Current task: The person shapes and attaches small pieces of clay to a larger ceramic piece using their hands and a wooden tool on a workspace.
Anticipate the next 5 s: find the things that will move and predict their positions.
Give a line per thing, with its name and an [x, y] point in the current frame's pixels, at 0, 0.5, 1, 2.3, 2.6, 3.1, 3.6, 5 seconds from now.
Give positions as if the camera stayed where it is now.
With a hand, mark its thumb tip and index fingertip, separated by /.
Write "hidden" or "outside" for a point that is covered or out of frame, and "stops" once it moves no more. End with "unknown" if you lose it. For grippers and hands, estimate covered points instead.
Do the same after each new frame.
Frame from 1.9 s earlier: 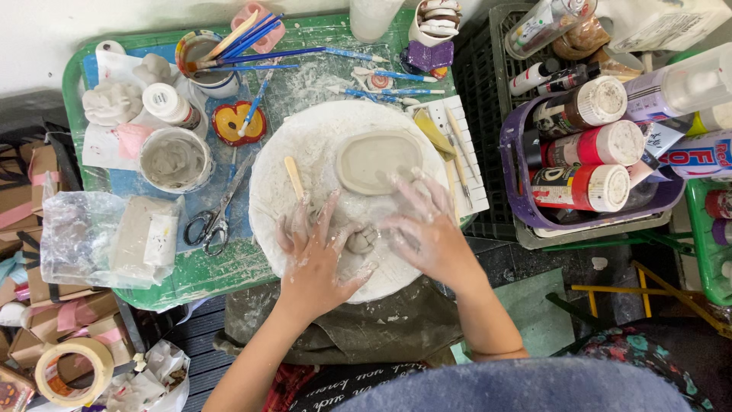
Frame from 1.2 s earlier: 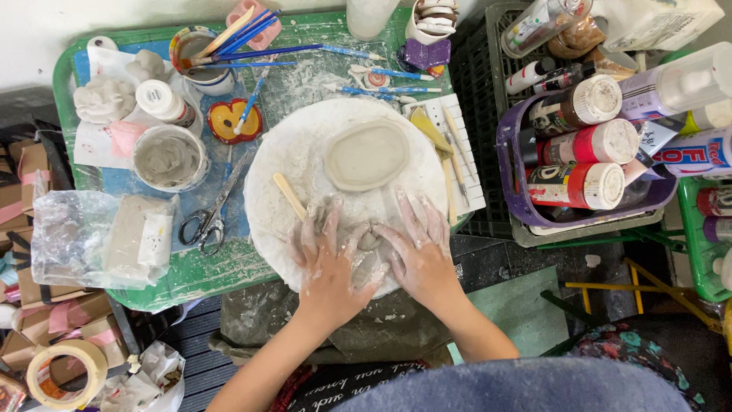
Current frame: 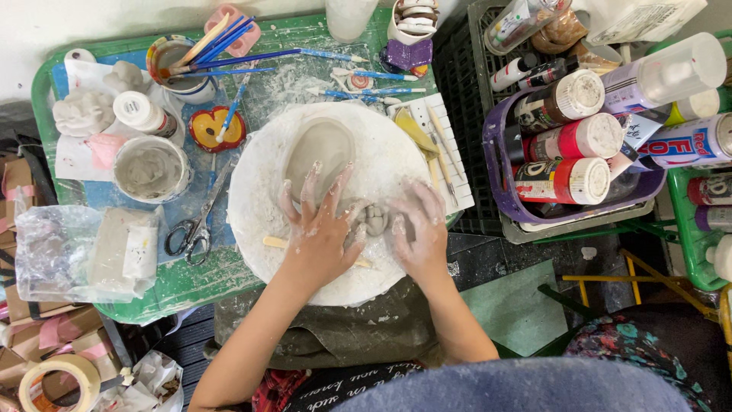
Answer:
left hand: [361, 243]/[361, 210] [356, 237]/[359, 208] [308, 262]/[301, 225] [294, 233]/[284, 225] [298, 241]/[280, 222] [361, 229]/[357, 212] [364, 225]/[374, 206] [358, 226]/[365, 207]
right hand: [394, 221]/[390, 201] [386, 212]/[381, 200] [360, 228]/[363, 211] [412, 216]/[421, 214] [402, 216]/[404, 204] [400, 208]/[396, 199] [391, 212]/[393, 201] [381, 215]/[379, 205]

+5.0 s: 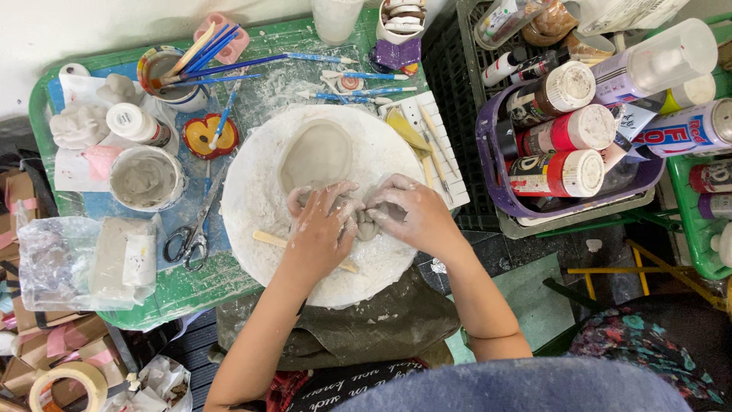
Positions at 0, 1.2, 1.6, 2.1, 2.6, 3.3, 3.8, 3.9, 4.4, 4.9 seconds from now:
wooden needle sculpting tool: [436, 142] [436, 142] [436, 142] [436, 142] [438, 137] [438, 140] [435, 141] [441, 145] [436, 215] [424, 222]
right hand: [374, 215]/[371, 205] [404, 199]/[405, 190] [457, 165]/[460, 156] [479, 157]/[466, 140] [449, 157]/[451, 144] [447, 158]/[448, 145] [435, 159]/[444, 148] [436, 157]/[447, 148] [422, 216]/[424, 209] [407, 224]/[413, 217]

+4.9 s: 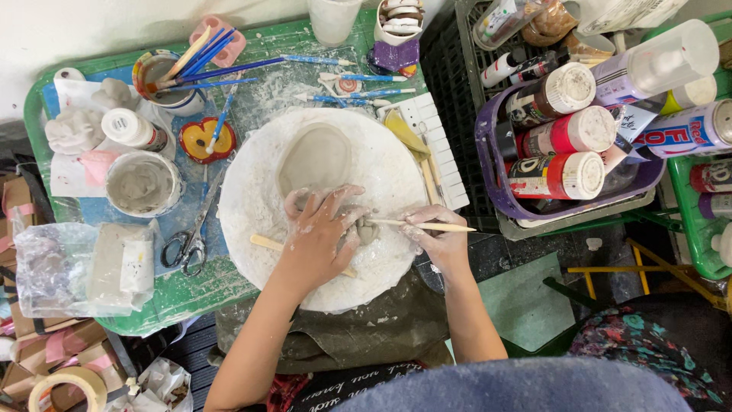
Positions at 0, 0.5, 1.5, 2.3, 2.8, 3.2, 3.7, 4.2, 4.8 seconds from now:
wooden needle sculpting tool: [423, 225] [421, 224] [419, 220] [418, 226] [419, 228] [445, 216] [432, 202] [375, 203] [368, 193]
right hand: [407, 228]/[413, 221] [409, 226]/[411, 220] [409, 222]/[412, 218] [407, 227]/[412, 223] [409, 231]/[412, 225] [437, 210]/[430, 218] [423, 200]/[419, 216] [386, 210]/[391, 199] [381, 228]/[369, 215]

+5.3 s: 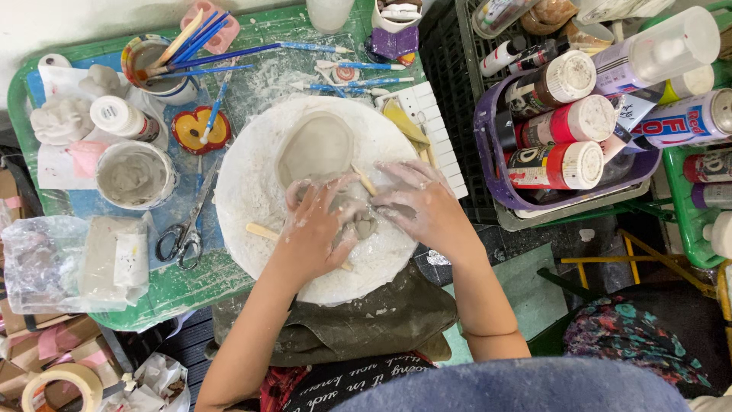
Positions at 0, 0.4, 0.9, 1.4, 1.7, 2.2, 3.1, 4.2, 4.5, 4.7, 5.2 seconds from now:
small lump of clay: hidden hidden hidden hidden hidden hidden hidden hidden hidden [135, 264] [297, 299]
left hand: [351, 242]/[356, 213] [357, 251]/[363, 221] [347, 232]/[349, 214] [349, 224]/[355, 213] [349, 230]/[353, 213] [349, 227]/[352, 211] [349, 222]/[354, 210] [304, 259]/[290, 265] [154, 257]/[149, 254] [160, 258]/[152, 254] [312, 306]/[312, 288]
right hand: [387, 219]/[379, 203] [380, 209]/[379, 198] [383, 215]/[378, 201] [372, 219]/[371, 207] [378, 214]/[374, 198] [383, 212]/[370, 202] [394, 221]/[399, 196] [344, 270]/[336, 259] [372, 235]/[371, 224] [381, 230]/[379, 216] [341, 286]/[335, 275]

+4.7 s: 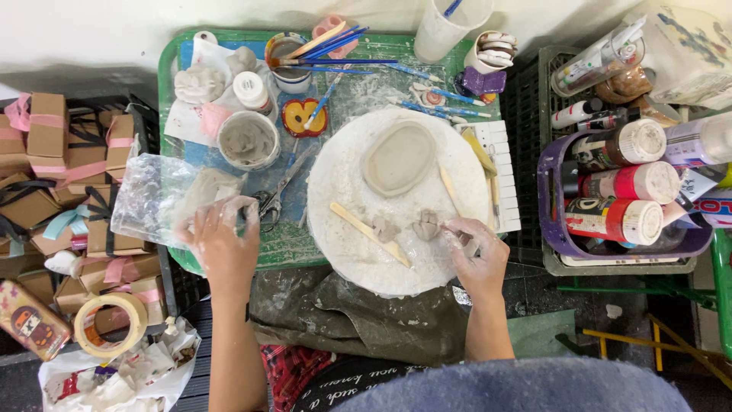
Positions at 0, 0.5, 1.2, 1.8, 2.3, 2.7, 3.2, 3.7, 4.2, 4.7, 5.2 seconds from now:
small lump of clay: [232, 209] [364, 276] [352, 218] [371, 234] [373, 236] [360, 245] [359, 240] [397, 235] hidden hidden hidden
left hand: [251, 211]/[248, 205] [380, 285]/[384, 267] [354, 227]/[353, 206] [371, 240]/[370, 229] [376, 253]/[373, 235] [385, 246]/[369, 232] [385, 239]/[368, 232] [408, 239]/[407, 217] [416, 225]/[433, 200] stops
right hand: [448, 235]/[451, 222] [402, 277]/[401, 264] [460, 221]/[464, 213] [389, 240]/[386, 228] [391, 250]/[388, 236] [389, 234]/[385, 226] [411, 229]/[414, 221] [460, 218]/[459, 208] [446, 220]/[451, 211] [449, 219]/[453, 209] [448, 237]/[447, 215]

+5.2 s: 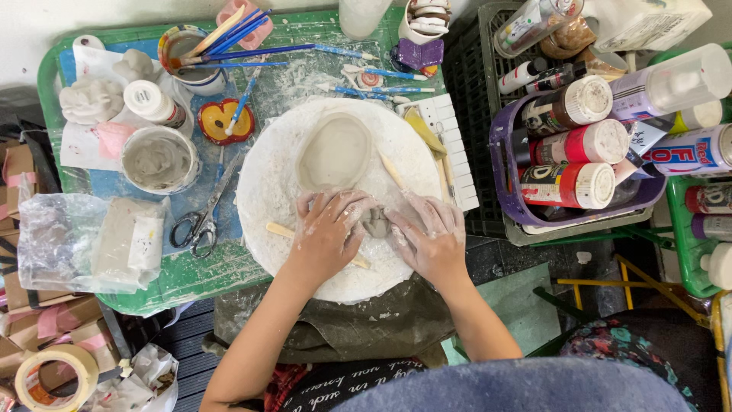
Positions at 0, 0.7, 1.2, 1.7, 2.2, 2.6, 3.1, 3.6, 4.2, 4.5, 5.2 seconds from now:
left hand: [359, 231]/[371, 202] [364, 236]/[377, 204] stops
right hand: [394, 233]/[389, 212] [396, 230]/[393, 211] [392, 235]/[391, 214] [395, 232]/[390, 216] [394, 219]/[389, 204] [396, 217]/[390, 196] [394, 216]/[389, 199] [398, 223]/[389, 207] stops

